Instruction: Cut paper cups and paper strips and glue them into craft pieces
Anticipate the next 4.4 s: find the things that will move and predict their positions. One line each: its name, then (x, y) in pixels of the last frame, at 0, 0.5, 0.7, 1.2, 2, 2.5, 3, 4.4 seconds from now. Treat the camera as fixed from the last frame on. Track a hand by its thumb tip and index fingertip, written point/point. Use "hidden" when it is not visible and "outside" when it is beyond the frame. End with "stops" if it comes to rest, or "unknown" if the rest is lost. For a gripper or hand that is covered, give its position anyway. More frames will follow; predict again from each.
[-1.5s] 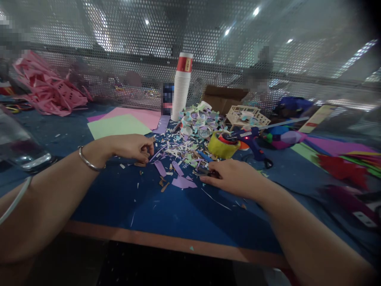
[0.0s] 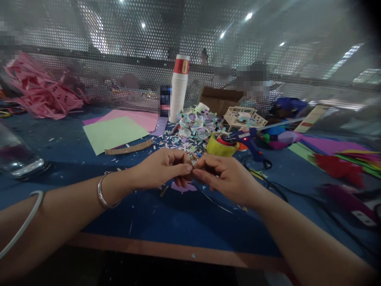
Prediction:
small brown cardboard piece: (193, 166) (193, 174) (195, 170) (192, 162) (195, 160) (194, 154) (189, 156) (154, 161)
left hand: (196, 168)/(188, 174) (198, 181)/(188, 185) (201, 172)/(192, 180) (195, 164)/(188, 172) (198, 160)/(192, 166) (188, 158)/(189, 155) (190, 162)/(187, 153) (153, 143)/(157, 137)
right hand: (193, 171)/(195, 177) (192, 183)/(197, 188) (195, 177)/(199, 184) (191, 170)/(191, 174) (196, 166)/(197, 168) (195, 155)/(195, 161) (191, 160)/(186, 158) (196, 159)/(194, 159)

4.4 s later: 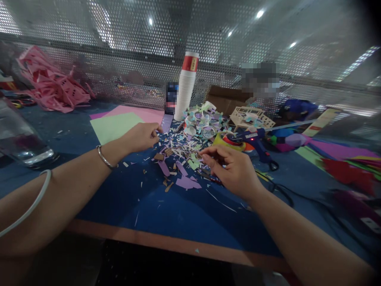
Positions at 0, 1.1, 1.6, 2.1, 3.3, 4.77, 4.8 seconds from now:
red and white paper cup: (190, 63) (190, 63) (190, 63) (192, 60) (193, 51) (193, 143) (193, 143)
left hand: (160, 139)/(163, 133) (140, 131)/(140, 127) (164, 97)/(162, 91) (195, 73)/(182, 57) (202, 56)/(198, 60) (204, 143)/(202, 148) (204, 145)/(202, 148)
right hand: (203, 156)/(200, 157) (208, 155)/(206, 157) (204, 157)/(202, 161) (207, 158)/(203, 163) (211, 153)/(205, 157) (218, 158)/(220, 157) (218, 158)/(220, 156)

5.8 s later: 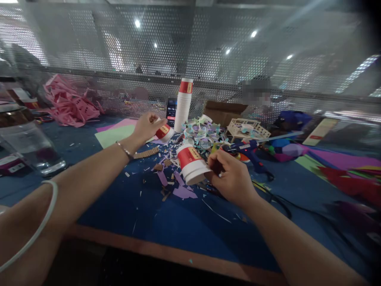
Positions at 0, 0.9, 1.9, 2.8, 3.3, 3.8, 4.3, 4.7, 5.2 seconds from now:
red and white paper cup: (164, 132) (172, 130) stops
red and white paper cup: (189, 160) (190, 161) (162, 143) (165, 142) stops
red and white paper cup: (195, 172) (196, 173) (195, 157) (190, 156) (178, 145) (180, 162) (184, 155) (187, 149) (187, 142)
small dark scissors: hidden hidden (215, 190) (215, 190) (210, 182) (214, 179) (212, 172) (211, 163) (212, 161)
left hand: (167, 121)/(160, 120) (187, 141)/(189, 150) (168, 144)/(164, 133) (192, 167)/(189, 144) (172, 137)/(182, 143) (177, 161)/(184, 153) unknown
right hand: (207, 171)/(210, 170) (209, 170)/(211, 169) (210, 159)/(213, 158) (207, 160)/(208, 156) (204, 187)/(209, 189) (212, 186)/(212, 186) (211, 175)/(213, 179) (212, 155)/(214, 163) (207, 152)/(214, 162)

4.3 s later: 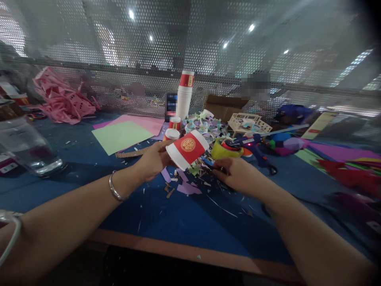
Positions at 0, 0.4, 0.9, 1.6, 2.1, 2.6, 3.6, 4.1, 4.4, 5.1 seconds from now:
red and white paper cup: (188, 150) (191, 144) (193, 136) (208, 159) (199, 159) (190, 151) (185, 145) (196, 160) (188, 149) (186, 145)
small dark scissors: (217, 167) (218, 158) (220, 155) (236, 145) (231, 147) (220, 149) (201, 167) stops
right hand: (215, 170)/(217, 174) (218, 150)/(219, 158) (214, 146)/(220, 156) (225, 142)/(233, 146) (219, 146)/(228, 149) (213, 154)/(216, 159) (203, 164)/(208, 180) (202, 167)/(204, 185) (203, 163)/(205, 184) (204, 162)/(205, 182)

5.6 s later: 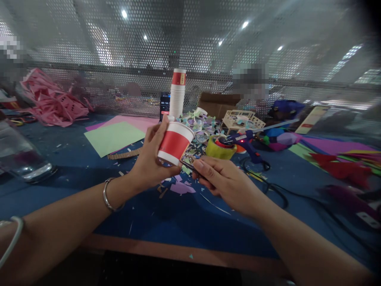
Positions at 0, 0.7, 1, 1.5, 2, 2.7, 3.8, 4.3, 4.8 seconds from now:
red and white paper cup: (176, 143) (184, 155) (183, 155) (182, 155) (182, 153) (194, 142) (195, 142) (192, 139) (195, 142)
small dark scissors: (190, 167) (191, 176) (194, 177) (192, 179) (187, 178) (197, 163) (194, 165) (192, 162) (194, 165)
left hand: (182, 168)/(175, 118) (184, 177)/(186, 129) (180, 176)/(186, 132) (179, 178)/(187, 134) (180, 177)/(183, 130) (180, 151)/(188, 151) (183, 149)/(191, 144) (183, 150)/(182, 132) (186, 157)/(184, 134)
right hand: (193, 160)/(196, 181) (189, 163)/(196, 184) (189, 162)/(198, 182) (185, 164)/(189, 181) (185, 164)/(190, 180) (197, 155)/(201, 172) (194, 159)/(198, 176) (193, 159)/(196, 175) (194, 159)/(195, 173)

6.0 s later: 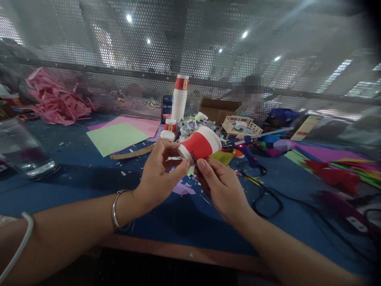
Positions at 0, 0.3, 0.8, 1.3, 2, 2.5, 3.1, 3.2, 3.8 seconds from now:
left hand: (191, 163)/(180, 151) (190, 163)/(179, 155) (191, 163)/(181, 150) (191, 168)/(185, 153) (188, 157)/(181, 152) (190, 158)/(179, 152) (191, 161)/(178, 148) (193, 166)/(184, 150) (193, 155)/(180, 150)

